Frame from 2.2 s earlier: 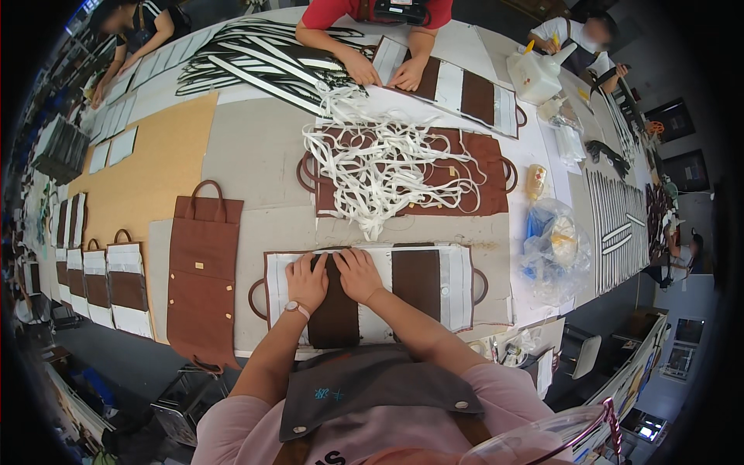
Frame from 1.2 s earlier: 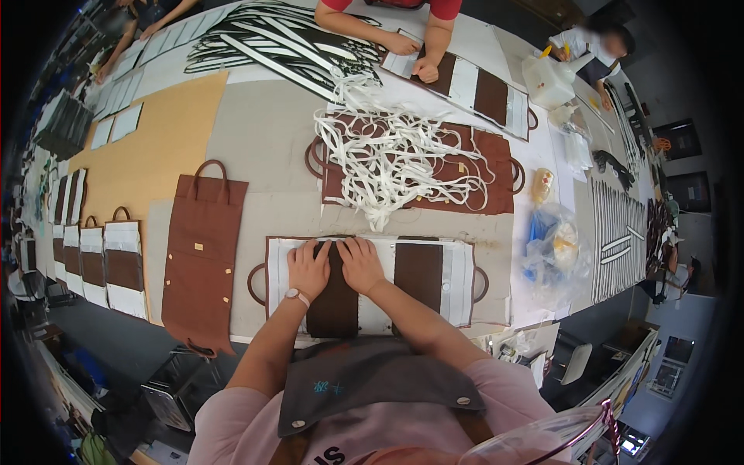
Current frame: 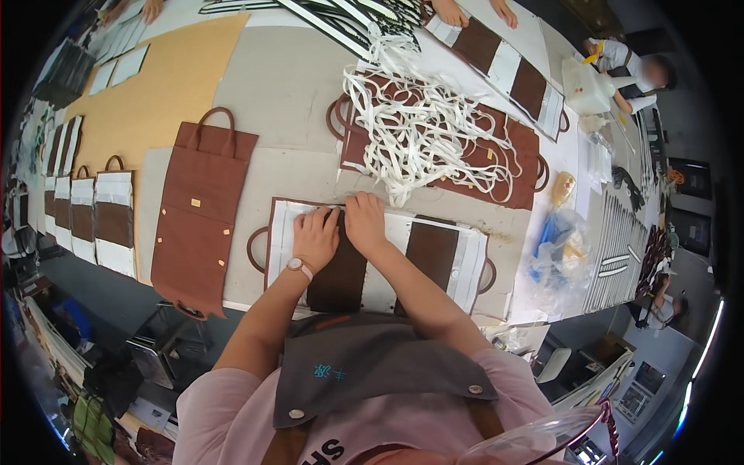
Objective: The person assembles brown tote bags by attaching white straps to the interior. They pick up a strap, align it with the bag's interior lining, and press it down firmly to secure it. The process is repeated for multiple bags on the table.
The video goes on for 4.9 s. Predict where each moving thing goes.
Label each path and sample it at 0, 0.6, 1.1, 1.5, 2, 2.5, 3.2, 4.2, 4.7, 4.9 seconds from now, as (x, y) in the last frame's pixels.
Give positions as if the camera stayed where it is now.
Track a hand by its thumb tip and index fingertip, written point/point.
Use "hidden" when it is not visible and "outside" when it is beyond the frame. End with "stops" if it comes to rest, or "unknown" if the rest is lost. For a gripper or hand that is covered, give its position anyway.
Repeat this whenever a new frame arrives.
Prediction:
right hand: (347, 212)/(347, 202) (361, 216)/(358, 205) (355, 226)/(351, 209) (348, 211)/(347, 205) (364, 218)/(363, 206) (354, 240)/(354, 216) (351, 240)/(357, 213) (351, 216)/(350, 206) (343, 214)/(342, 208) (340, 214)/(340, 209)

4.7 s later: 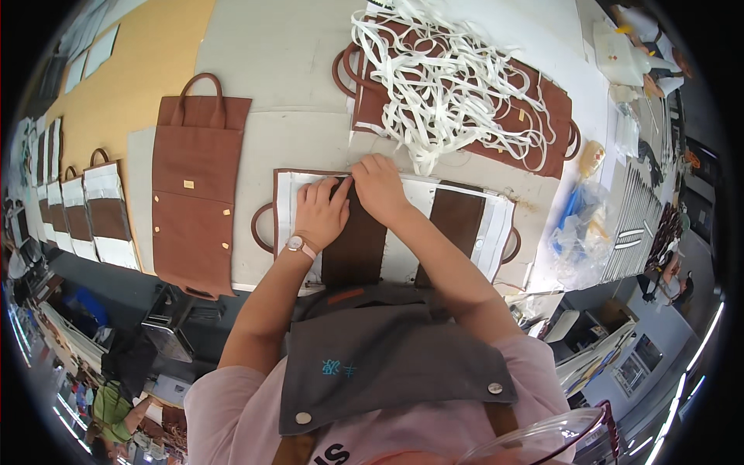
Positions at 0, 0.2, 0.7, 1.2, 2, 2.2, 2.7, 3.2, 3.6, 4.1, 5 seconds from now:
left hand: (344, 202)/(349, 178) (344, 202)/(348, 177) (340, 204)/(339, 178) (335, 201)/(334, 175) (353, 208)/(352, 181) (356, 207)/(354, 180) (357, 204)/(348, 177) (354, 205)/(353, 179) (355, 206)/(353, 180) (354, 205)/(351, 179) (330, 199)/(330, 171)
right hand: (358, 179)/(356, 173) (355, 179)/(354, 173) (351, 183)/(346, 173) (352, 192)/(346, 182) (365, 180)/(365, 172) (359, 181)/(358, 173) (369, 191)/(362, 179) (370, 180)/(367, 172) (374, 193)/(368, 183) (368, 193)/(363, 181) (364, 191)/(350, 178)

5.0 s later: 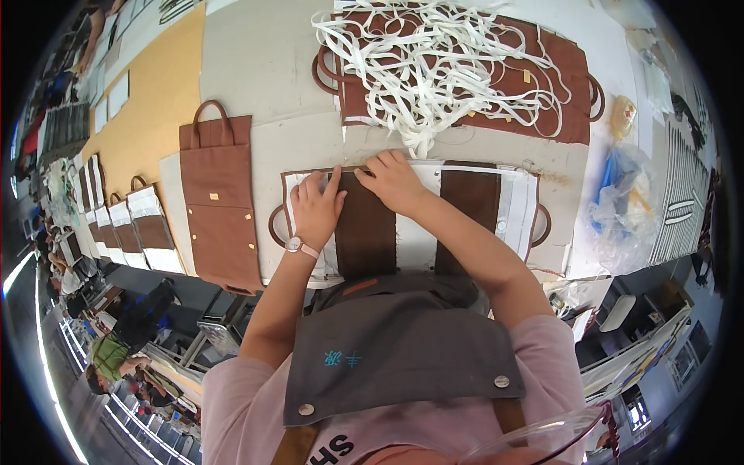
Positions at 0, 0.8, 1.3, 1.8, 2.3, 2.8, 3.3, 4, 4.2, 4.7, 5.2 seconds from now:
brown tote bag panel with white lining: (410, 217) (410, 219) (411, 218) (412, 219) (413, 220) (417, 224) (417, 225) (416, 221) (418, 214) (393, 238) (397, 236)
left hand: (342, 194)/(337, 167) (384, 200)/(381, 171) (385, 197)/(378, 169) (350, 196)/(340, 169) (389, 203)/(386, 177) (402, 199)/(398, 172) (396, 189)/(393, 167) (284, 219)/(270, 205) (280, 212)/(274, 203) (262, 239)/(249, 225) (392, 213)/(393, 191)
right hand: (373, 182)/(357, 171) (391, 176)/(388, 171) (395, 188)/(390, 180) (391, 185)/(387, 178) (424, 171)/(419, 162) (419, 173)/(414, 167) (412, 181)/(406, 175) (434, 169)/(437, 156) (444, 162)/(444, 152) (414, 183)/(414, 178) (412, 183)/(408, 177)

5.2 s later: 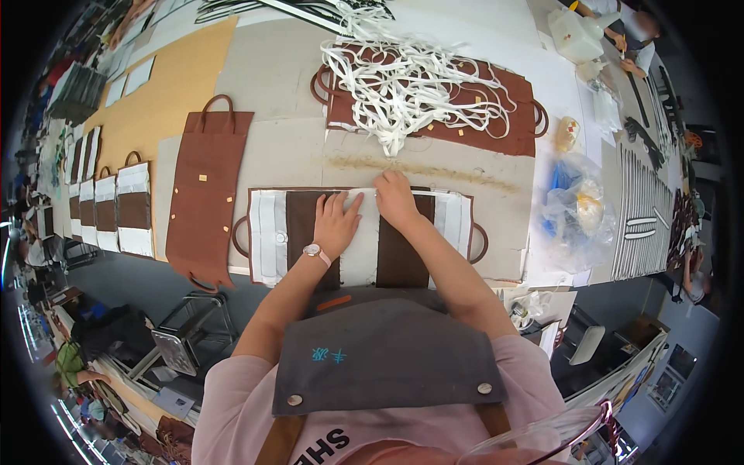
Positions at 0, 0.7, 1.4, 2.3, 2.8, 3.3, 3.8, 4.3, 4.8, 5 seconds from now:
left hand: (358, 217)/(361, 195) (342, 213)/(343, 192) (374, 221)/(375, 195) (362, 215)/(362, 193) (382, 228)/(384, 200) (384, 224)/(388, 199) (383, 223)/(387, 200) (383, 223)/(389, 200) (378, 220)/(383, 195) (382, 220)/(386, 193)
right hand: (377, 191)/(375, 185) (376, 205)/(372, 201) (384, 195)/(381, 192) (391, 201)/(387, 194) (393, 197)/(392, 189) (404, 202)/(403, 193) (399, 203)/(399, 196) (402, 198)/(401, 196) (406, 214)/(409, 194) (406, 214)/(409, 193)

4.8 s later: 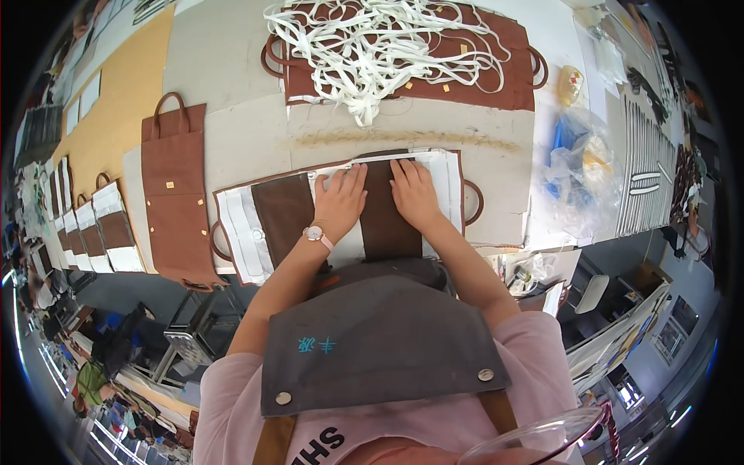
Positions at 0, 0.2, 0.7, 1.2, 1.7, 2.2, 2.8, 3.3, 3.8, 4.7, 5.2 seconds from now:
right hand: (393, 183)/(393, 161) (392, 182)/(394, 160) (388, 186)/(386, 162) (387, 184)/(388, 159) (384, 185)/(387, 159) (385, 173)/(382, 156) (369, 163)/(362, 158) (369, 172)/(365, 170) (367, 176)/(361, 169) (385, 169)/(378, 165) (385, 174)/(380, 167)

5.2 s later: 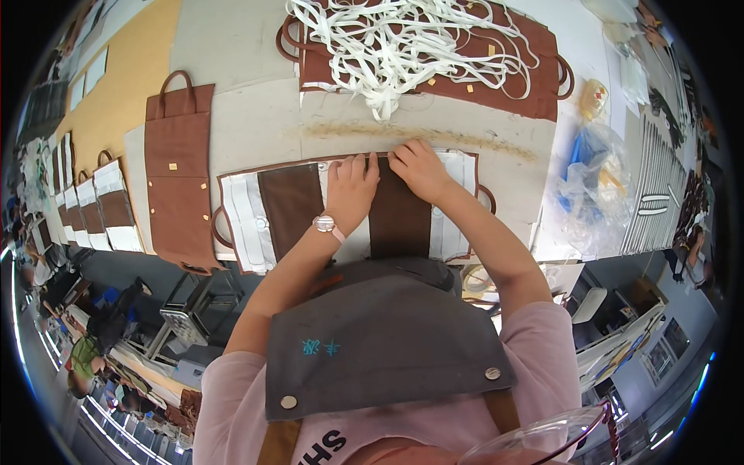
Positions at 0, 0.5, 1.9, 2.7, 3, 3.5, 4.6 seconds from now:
left hand: (374, 180)/(373, 155) (390, 185)/(392, 157) (400, 190)/(408, 169) (400, 188)/(408, 168) (399, 189)/(400, 161) (396, 187)/(396, 157) (396, 187)/(390, 159)
right hand: (398, 170)/(393, 162) (419, 167)/(412, 160) (423, 166)/(419, 156) (417, 157)/(417, 157) (419, 162)/(422, 153) (424, 157)/(428, 148) (399, 157)/(394, 151)

